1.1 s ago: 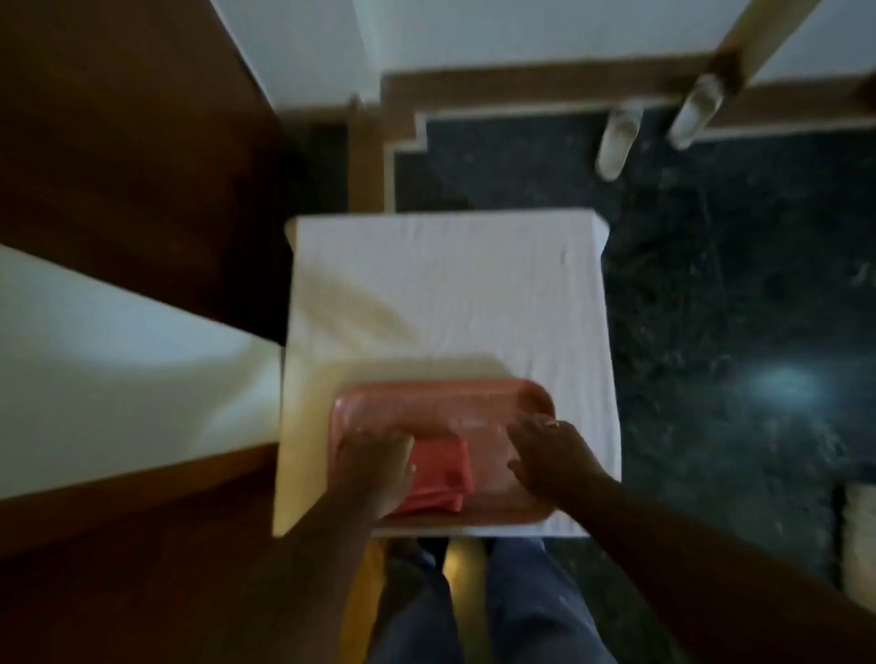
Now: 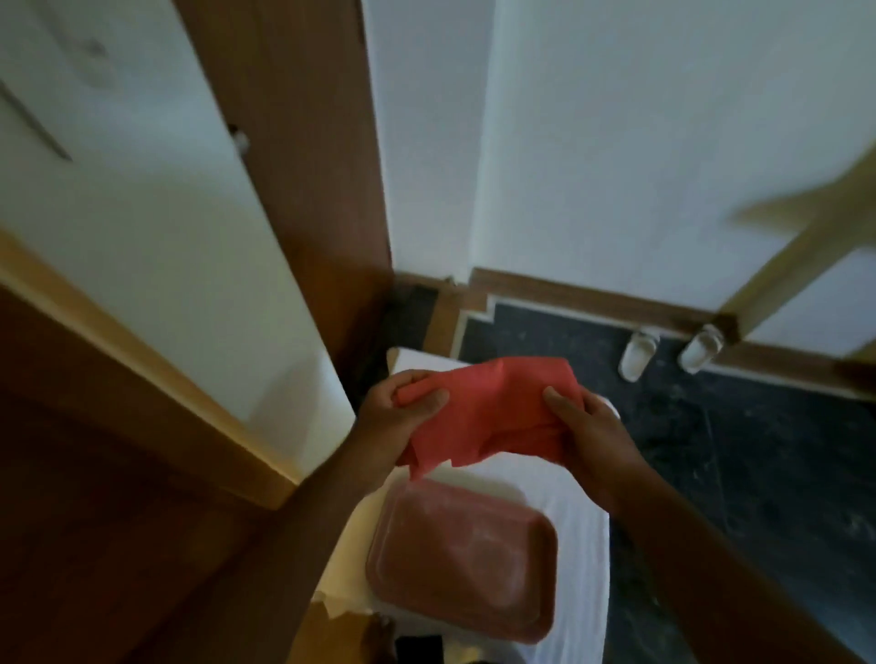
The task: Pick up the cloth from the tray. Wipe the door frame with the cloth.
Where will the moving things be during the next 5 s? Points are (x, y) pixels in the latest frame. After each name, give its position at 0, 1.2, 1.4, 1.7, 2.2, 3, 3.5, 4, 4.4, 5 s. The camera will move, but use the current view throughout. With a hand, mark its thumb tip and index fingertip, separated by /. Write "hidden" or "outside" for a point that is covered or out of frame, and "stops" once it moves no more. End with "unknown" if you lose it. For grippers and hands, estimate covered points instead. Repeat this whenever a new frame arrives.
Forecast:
red cloth: (489, 411) hidden outside outside hidden hidden hidden hidden hidden hidden

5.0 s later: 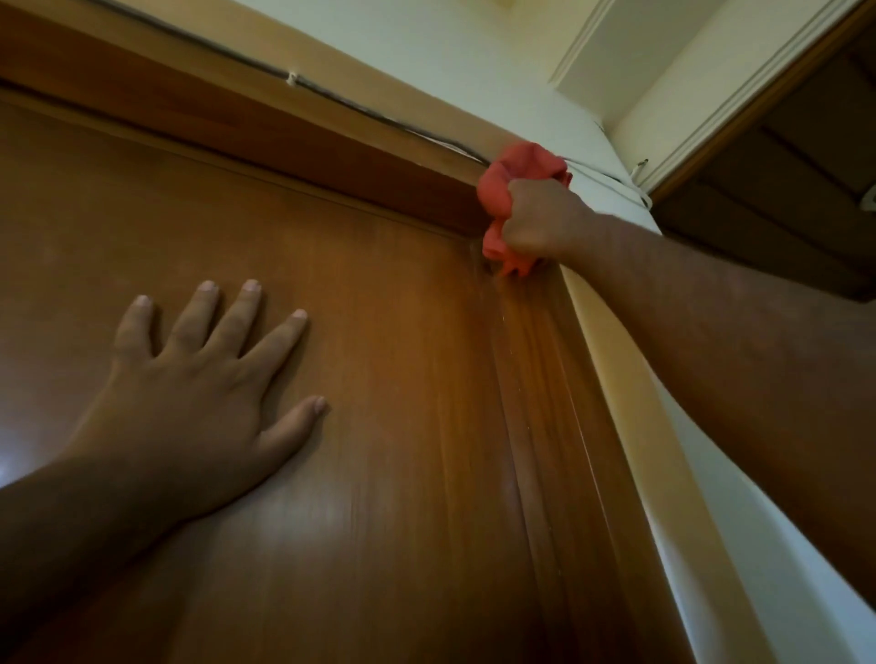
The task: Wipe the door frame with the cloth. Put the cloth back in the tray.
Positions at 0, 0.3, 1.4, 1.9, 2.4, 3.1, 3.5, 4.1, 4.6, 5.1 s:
red cloth: (521, 205) (521, 296) (440, 158) (139, 43) (508, 206) (610, 515) (631, 577) hidden hidden hidden
left hand: (317, 398)/(289, 317) (308, 398)/(285, 323) outside outside (124, 413)/(103, 296) (390, 490)/(335, 392) outside outside unknown
right hand: (504, 254)/(512, 230) (491, 341)/(496, 295) (387, 192)/(392, 144) (157, 121)/outside (480, 223)/(499, 157) (566, 551)/(565, 461) (605, 621)/(602, 525) unknown

